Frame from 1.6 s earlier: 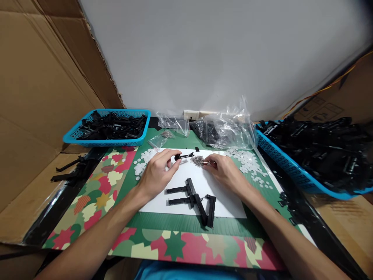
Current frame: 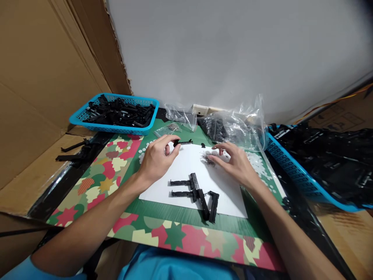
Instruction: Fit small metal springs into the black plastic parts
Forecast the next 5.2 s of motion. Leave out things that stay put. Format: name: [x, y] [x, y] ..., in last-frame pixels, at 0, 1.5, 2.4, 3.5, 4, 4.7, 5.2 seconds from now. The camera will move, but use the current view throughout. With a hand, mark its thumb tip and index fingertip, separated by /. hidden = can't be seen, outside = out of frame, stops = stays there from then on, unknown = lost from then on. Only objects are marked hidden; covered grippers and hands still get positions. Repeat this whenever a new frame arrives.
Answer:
right hand: [211, 154]/[212, 151] [214, 154]/[215, 155] [220, 148]/[220, 150] [218, 153]/[217, 155] [214, 158]/[214, 157] [211, 161]/[212, 161] [222, 150]/[222, 153]

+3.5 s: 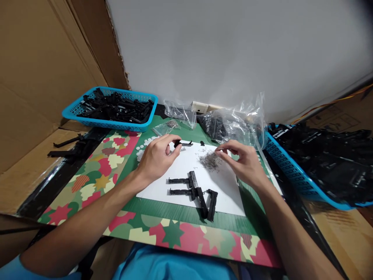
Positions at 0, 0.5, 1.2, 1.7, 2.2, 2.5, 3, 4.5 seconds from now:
long black plastic part: [183, 144] [184, 145] [184, 146] [183, 146] [183, 146] [183, 147] [183, 147] [178, 138]
left hand: [179, 146]/[182, 141] [180, 146]/[182, 142] [180, 147]/[183, 142] [180, 147]/[182, 142] [180, 147]/[183, 143] [180, 148]/[182, 142] [180, 148]/[183, 143] [174, 139]/[175, 136]
right hand: [218, 151]/[217, 154] [213, 156]/[213, 155] [210, 159]/[211, 159] [221, 148]/[221, 151] [224, 147]/[224, 149] [216, 153]/[215, 154] [227, 146]/[226, 147] [219, 162]/[221, 163]

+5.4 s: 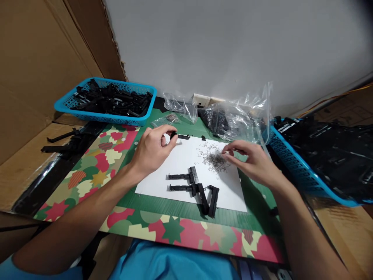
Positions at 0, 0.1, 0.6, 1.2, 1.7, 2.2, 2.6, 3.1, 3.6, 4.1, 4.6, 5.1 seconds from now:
long black plastic part: [181, 136] [181, 136] [183, 141] [184, 140] [184, 139] [183, 139] [185, 137] [190, 142] [192, 144] [195, 146] [200, 151] [197, 148]
left hand: [176, 137]/[178, 134] [176, 137]/[178, 134] [179, 141]/[181, 137] [179, 140]/[182, 136] [179, 140]/[182, 136] [179, 139]/[181, 135] [180, 141]/[182, 136] [185, 147]/[188, 141] [185, 149]/[190, 143] [189, 151]/[194, 145] [192, 156]/[201, 151] [192, 154]/[196, 147]
right hand: [223, 154]/[223, 155] [218, 158]/[219, 157] [235, 150]/[237, 153] [216, 157]/[216, 159] [218, 157]/[217, 154] [228, 144]/[226, 144] [218, 150]/[217, 149] [215, 142]/[214, 143] [216, 139]/[217, 143] [213, 144]/[212, 145] [210, 149]/[210, 147] [211, 149]/[208, 149]

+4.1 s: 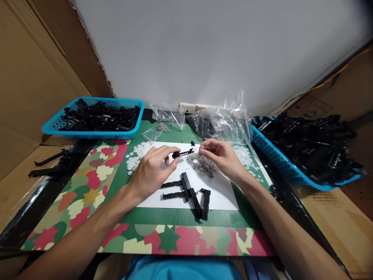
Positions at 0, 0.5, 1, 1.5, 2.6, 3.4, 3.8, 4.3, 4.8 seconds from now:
long black plastic part: [183, 153] [187, 157] [185, 155] [183, 152] [158, 130] [175, 150] stops
left hand: [177, 159]/[181, 152] [181, 163]/[189, 158] [181, 161]/[183, 154] [179, 159]/[181, 152] [153, 140]/[153, 134] [169, 155]/[174, 148] [169, 156]/[175, 149] stops
right hand: [199, 150]/[199, 151] [198, 155]/[198, 152] [199, 154]/[196, 154] [199, 156]/[196, 157] [168, 149]/[167, 150] [189, 153]/[188, 153] [190, 154]/[188, 156] [188, 155]/[190, 154] [187, 153]/[188, 154]

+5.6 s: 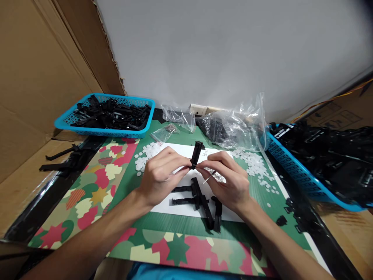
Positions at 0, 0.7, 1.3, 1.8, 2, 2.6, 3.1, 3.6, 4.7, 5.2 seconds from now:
long black plastic part: [196, 154] [196, 156] [196, 157] [196, 157] [195, 157] [196, 158] [198, 159] [198, 157] [192, 163] [189, 166]
thin metal rod: [209, 177] [208, 183] [202, 187] [200, 188] [201, 187] [208, 187] [211, 188] [217, 187] [211, 147] [200, 148]
left hand: [188, 164]/[194, 166] [188, 166]/[193, 168] [189, 167]/[194, 170] [189, 166]/[195, 168] [188, 167]/[194, 169] [187, 167]/[195, 170] [189, 168]/[194, 174] [190, 170]/[195, 173] [187, 166]/[191, 161] [187, 168]/[191, 168]
right hand: [203, 167]/[198, 167] [206, 169]/[199, 169] [203, 170]/[200, 174] [204, 172]/[198, 172] [204, 172]/[198, 172] [206, 169]/[199, 171] [205, 168]/[198, 170] [203, 168]/[197, 169] [201, 146]/[197, 158] [192, 152]/[193, 163]

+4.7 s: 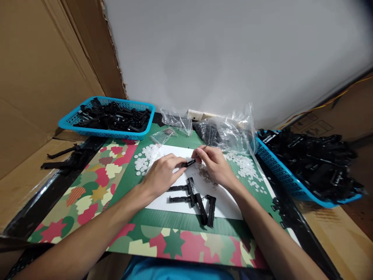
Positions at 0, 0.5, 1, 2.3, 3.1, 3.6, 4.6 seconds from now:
long black plastic part: [188, 163] [186, 166] [187, 166] [167, 133] [172, 139] [182, 159] [183, 162]
thin metal rod: [206, 149] [196, 150] [196, 152] hidden hidden hidden hidden
left hand: [184, 167]/[188, 162] [183, 168]/[187, 169] [184, 168]/[187, 169] [165, 140]/[163, 131] [170, 143]/[170, 138] [183, 157]/[189, 156] [163, 162]/[185, 161]
right hand: [197, 148]/[194, 159] [189, 153]/[189, 164] [189, 156]/[189, 164] [174, 155]/[172, 155] [180, 154]/[183, 153] [200, 164]/[199, 163] [190, 169]/[186, 173]

